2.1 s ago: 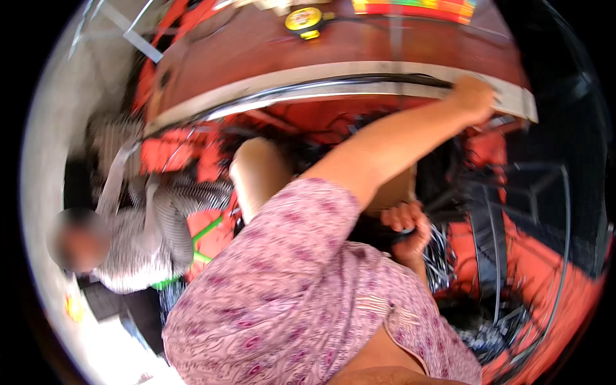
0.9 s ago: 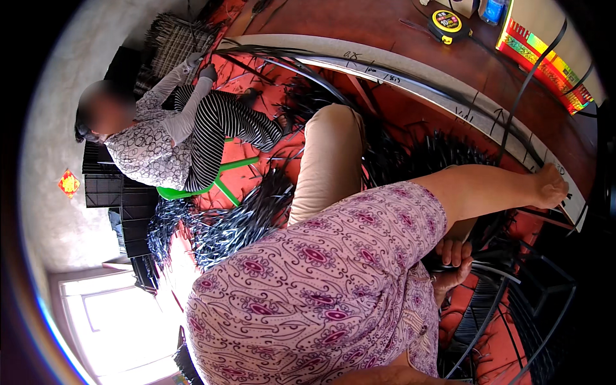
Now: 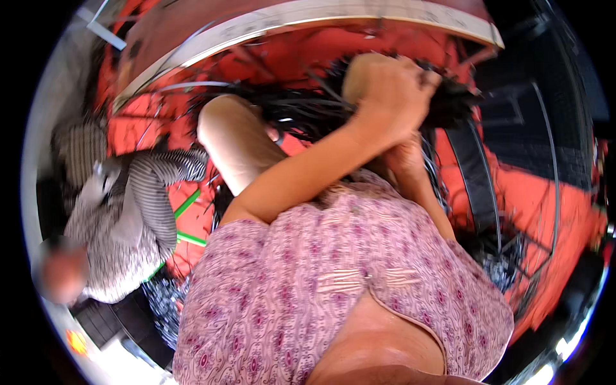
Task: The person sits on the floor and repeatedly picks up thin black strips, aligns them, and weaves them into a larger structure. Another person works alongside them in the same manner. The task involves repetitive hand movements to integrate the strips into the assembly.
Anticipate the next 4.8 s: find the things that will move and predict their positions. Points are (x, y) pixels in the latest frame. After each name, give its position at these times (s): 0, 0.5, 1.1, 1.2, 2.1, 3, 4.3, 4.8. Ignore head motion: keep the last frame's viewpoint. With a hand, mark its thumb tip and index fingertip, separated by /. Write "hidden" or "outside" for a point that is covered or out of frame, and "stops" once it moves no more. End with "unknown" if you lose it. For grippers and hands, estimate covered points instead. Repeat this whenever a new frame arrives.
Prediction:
thick bundle of black strips: (322, 116) (293, 145) (317, 143) (317, 140) (342, 143) (388, 123) (385, 129) (363, 134)
small bunch of black strips: hidden (94, 169) (110, 154) (107, 150) (213, 200) outside (345, 1) (315, 51)
left hand: (439, 86)/(419, 86) (420, 139)/(404, 110) (116, 156)/(108, 156) (114, 153)/(110, 152) (352, 244)/(327, 247) (444, 24)/(436, 25) (438, 23)/(429, 21) (419, 70)/(413, 90)
right hand: (392, 117)/(386, 93) (388, 131)/(382, 120) (403, 114)/(404, 116) (404, 115)/(406, 117) (400, 133)/(401, 126) (419, 120)/(414, 125) (411, 111)/(407, 117) (410, 115)/(409, 117)

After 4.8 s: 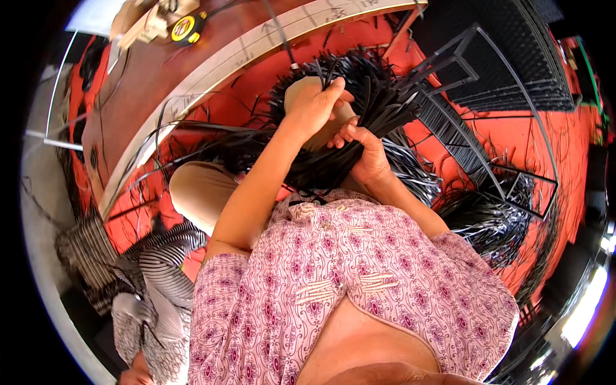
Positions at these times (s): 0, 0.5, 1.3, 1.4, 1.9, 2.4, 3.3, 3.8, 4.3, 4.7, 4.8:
thick bundle of black strips: (316, 168) (261, 183) (293, 198) (287, 198) (283, 197) (299, 195) (336, 158) (322, 157) (346, 159) (332, 159) (320, 168)
small bunch of black strips: hidden hidden (128, 299) (128, 299) (119, 294) (152, 286) (203, 82) (203, 88) (201, 94) (198, 86) (225, 145)
left hand: (341, 79)/(345, 98) (325, 117)/(329, 126) (176, 257)/(168, 274) (161, 281)/(155, 314) (118, 293)/(130, 292) (212, 252)/(205, 242) (347, 9)/(334, 13) (345, 17)/(338, 19) (355, 16)/(352, 20) (359, 11)/(355, 20) (342, 31)/(342, 59)
right hand: (352, 128)/(353, 129) (324, 147)/(316, 131) (325, 146)/(331, 144) (322, 143)/(327, 142) (318, 143)/(322, 143) (324, 151)/(324, 144) (367, 132)/(361, 133) (362, 131)/(361, 132) (370, 125)/(366, 126) (367, 134)/(352, 122) (352, 139)/(341, 123)

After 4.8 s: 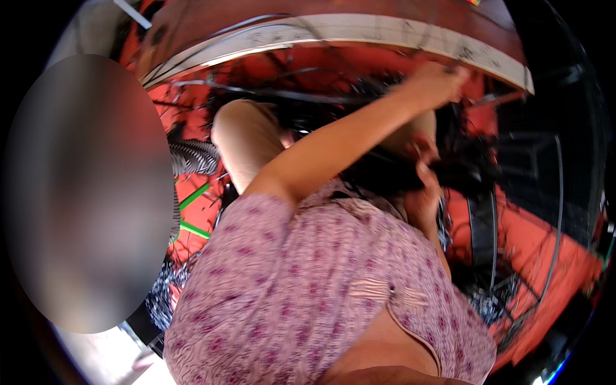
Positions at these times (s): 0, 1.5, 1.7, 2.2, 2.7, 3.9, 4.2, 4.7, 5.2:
thick bundle of black strips: (380, 171) (325, 180) (336, 179) (358, 180) (392, 175) (408, 179) (407, 180) (361, 163) (293, 167)
small bunch of black strips: hidden (120, 133) (112, 147) (185, 211) (357, 33) (305, 36) (296, 33) (273, 128) hidden
left hand: (467, 74)/(451, 95) (120, 137)/(124, 139) (108, 157)/(120, 163) (283, 231)/(280, 236) (514, 93)/(504, 85) (482, 67)/(478, 67) (481, 62)/(478, 61) (404, 85)/(397, 86) (387, 172)/(373, 135)
right hand: (423, 166)/(420, 146) (406, 163)/(407, 158) (417, 160)/(416, 156) (426, 165)/(423, 160) (436, 175)/(429, 170) (435, 168)/(432, 163) (437, 167)/(435, 163) (400, 129)/(395, 107) (354, 163)/(360, 132)

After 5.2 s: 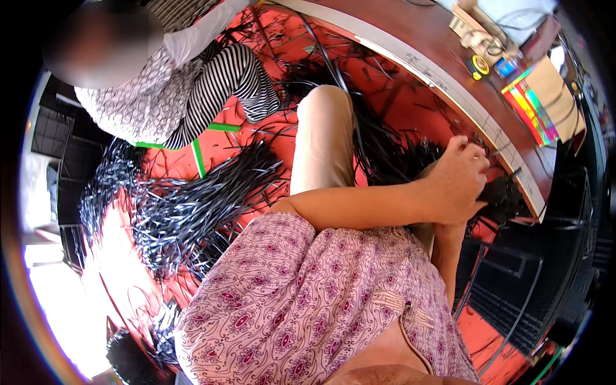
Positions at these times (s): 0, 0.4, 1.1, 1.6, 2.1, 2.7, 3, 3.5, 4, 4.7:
thick bundle of black strips: (390, 168) (405, 203) (417, 197) (410, 190) (405, 188) (403, 191) (411, 189) (430, 210) (422, 212) (418, 207)
small bunch of black strips: hidden hidden hidden (237, 46) (237, 46) (296, 112) (430, 145) (398, 119) (394, 115) (380, 126)
left hand: (479, 208)/(482, 182) (421, 176)/(427, 145) (366, 149)/(359, 150) (348, 167)/(342, 169) (239, 110)/(196, 104) (298, 128)/(300, 125) (452, 236)/(455, 229) (445, 203)/(444, 200) (427, 203)/(429, 196) (415, 197)/(419, 188)
right hand: (442, 194)/(455, 177) (464, 208)/(468, 202) (476, 203)/(475, 201) (465, 184)/(465, 182) (464, 186)/(465, 183) (464, 193)/(464, 190) (466, 206)/(466, 201) (468, 211)/(469, 205) (466, 204)/(467, 199) (459, 194)/(461, 188)

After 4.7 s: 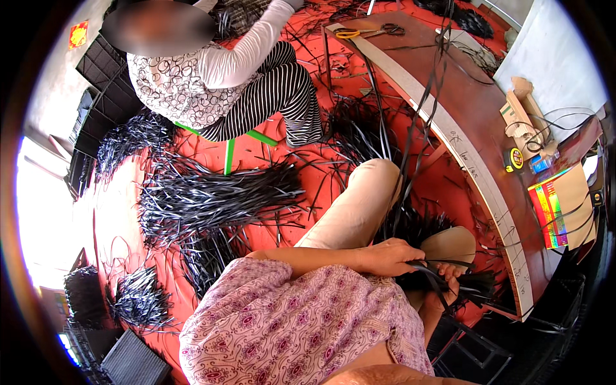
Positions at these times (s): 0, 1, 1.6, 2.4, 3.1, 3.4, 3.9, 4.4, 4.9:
thick bundle of black strips: (412, 279) (408, 266) (407, 268) (407, 268) (408, 269) (407, 272) (407, 271) (407, 268) (415, 273)
small bunch of black strips: (404, 197) (360, 228) (324, 194) (324, 243) (360, 249) (323, 261) (304, 237) (325, 229) (350, 188)
left hand: (412, 271)/(418, 265) (368, 230)/(367, 223) (342, 176)/(344, 163) (338, 236)/(328, 232) (377, 246)/(365, 238) (338, 256)/(328, 251) (318, 223)/(308, 226) (331, 227)/(342, 217) (349, 188)/(352, 177)

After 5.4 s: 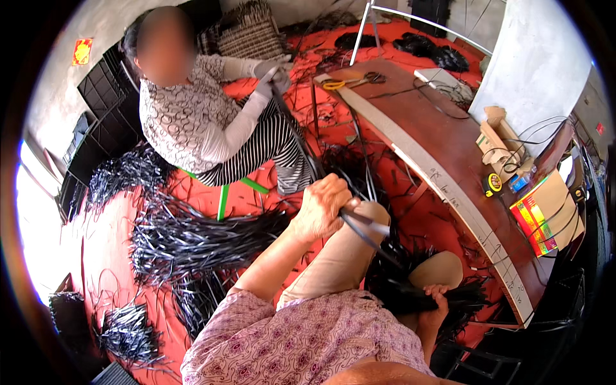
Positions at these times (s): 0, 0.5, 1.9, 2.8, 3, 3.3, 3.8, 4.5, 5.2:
thick bundle of black strips: (399, 294) (412, 303) (426, 307) (431, 304) (430, 305) (430, 304) (428, 304) (430, 299) (401, 303)
small bunch of black strips: (316, 173) (336, 197) (446, 195) (431, 184) (431, 184) (432, 184) (431, 182) (430, 214) (384, 239)
left hand: (355, 204)/(345, 204) (423, 281)/(406, 273) (509, 278)/(508, 275) (505, 277)/(506, 274) (504, 277)/(506, 274) (505, 277)/(506, 274) (505, 278)/(507, 275) (464, 271)/(463, 262) (426, 276)/(437, 256)
right hand: (439, 297)/(443, 292) (438, 300)/(443, 294) (447, 315)/(449, 312) (446, 311)/(449, 307) (445, 311)/(448, 308) (445, 312)/(448, 309) (445, 312)/(447, 309) (460, 298)/(458, 296) (438, 275)/(452, 260)

